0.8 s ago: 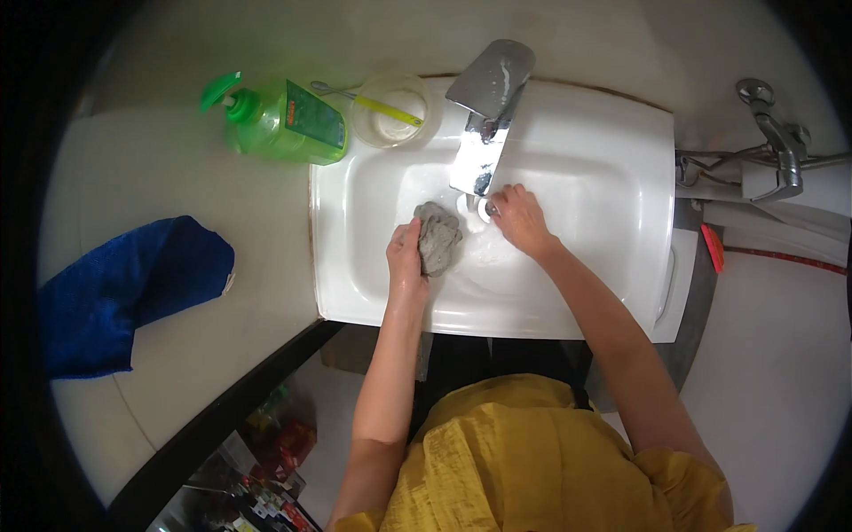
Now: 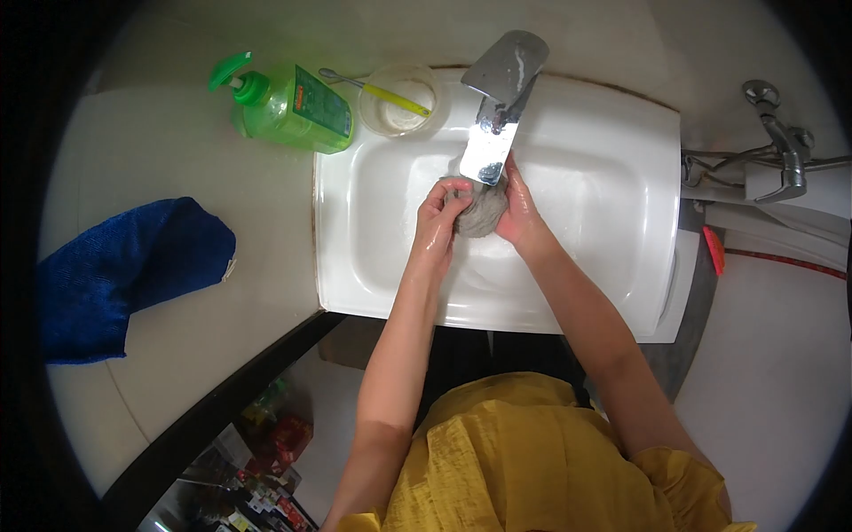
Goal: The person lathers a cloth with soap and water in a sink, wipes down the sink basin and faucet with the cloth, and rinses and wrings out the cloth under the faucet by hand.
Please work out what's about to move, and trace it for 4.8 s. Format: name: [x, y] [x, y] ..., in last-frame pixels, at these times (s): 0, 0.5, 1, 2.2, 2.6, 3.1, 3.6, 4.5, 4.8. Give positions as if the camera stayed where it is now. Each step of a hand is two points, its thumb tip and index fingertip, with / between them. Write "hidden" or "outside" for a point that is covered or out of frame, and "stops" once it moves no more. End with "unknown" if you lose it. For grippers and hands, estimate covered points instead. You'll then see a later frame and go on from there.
grey cloth: [479, 210] [458, 196] [476, 193] [519, 159] [481, 193] [467, 189] [468, 202] [478, 176] [471, 179]
left hand: [465, 193]/[467, 184] [465, 184]/[470, 179] [459, 170]/[456, 154] [462, 180]/[477, 183] [470, 193]/[487, 176] [452, 196]/[470, 183] [447, 201]/[456, 208] [466, 192]/[470, 168] [470, 170]/[468, 154]
right hand: [488, 164]/[472, 158] [449, 192]/[460, 186] [494, 151]/[479, 148] [588, 113]/[563, 124] [499, 122]/[508, 100] [476, 186]/[464, 152] [471, 160]/[480, 143] [486, 154]/[537, 110] [488, 88]/[504, 80]

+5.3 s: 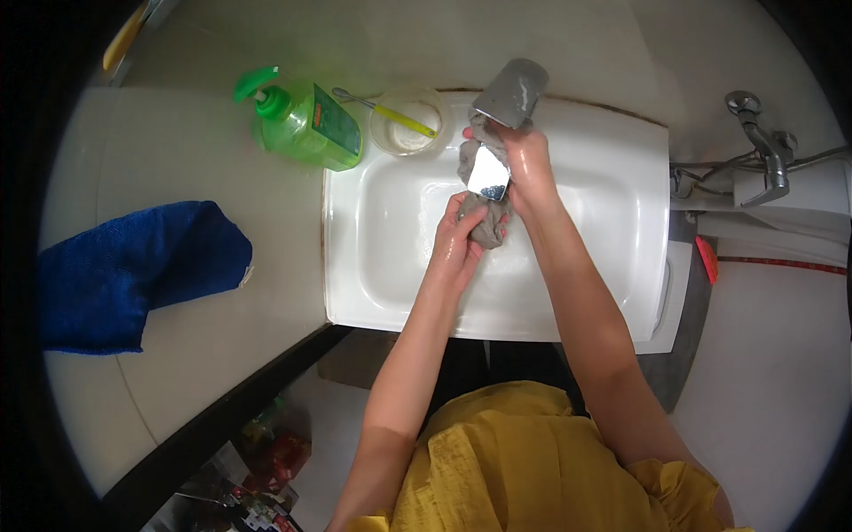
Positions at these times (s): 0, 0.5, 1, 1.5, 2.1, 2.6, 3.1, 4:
grey cloth: [485, 203] [460, 220] [504, 211] [515, 206] [596, 135] [568, 89] [482, 219] [462, 208]
left hand: [481, 209]/[479, 191] [453, 212]/[464, 196] [487, 213]/[486, 199] [529, 128]/[523, 129] [475, 153]/[501, 142] [474, 140]/[503, 151] [454, 188]/[480, 180] [429, 202]/[445, 201]
right hand: [490, 116]/[478, 121] [466, 232]/[460, 195] [492, 175]/[467, 177] [517, 166]/[495, 164] [645, 86]/[578, 42] [574, 11]/[527, 1] [493, 187]/[498, 171] [483, 181]/[487, 179]

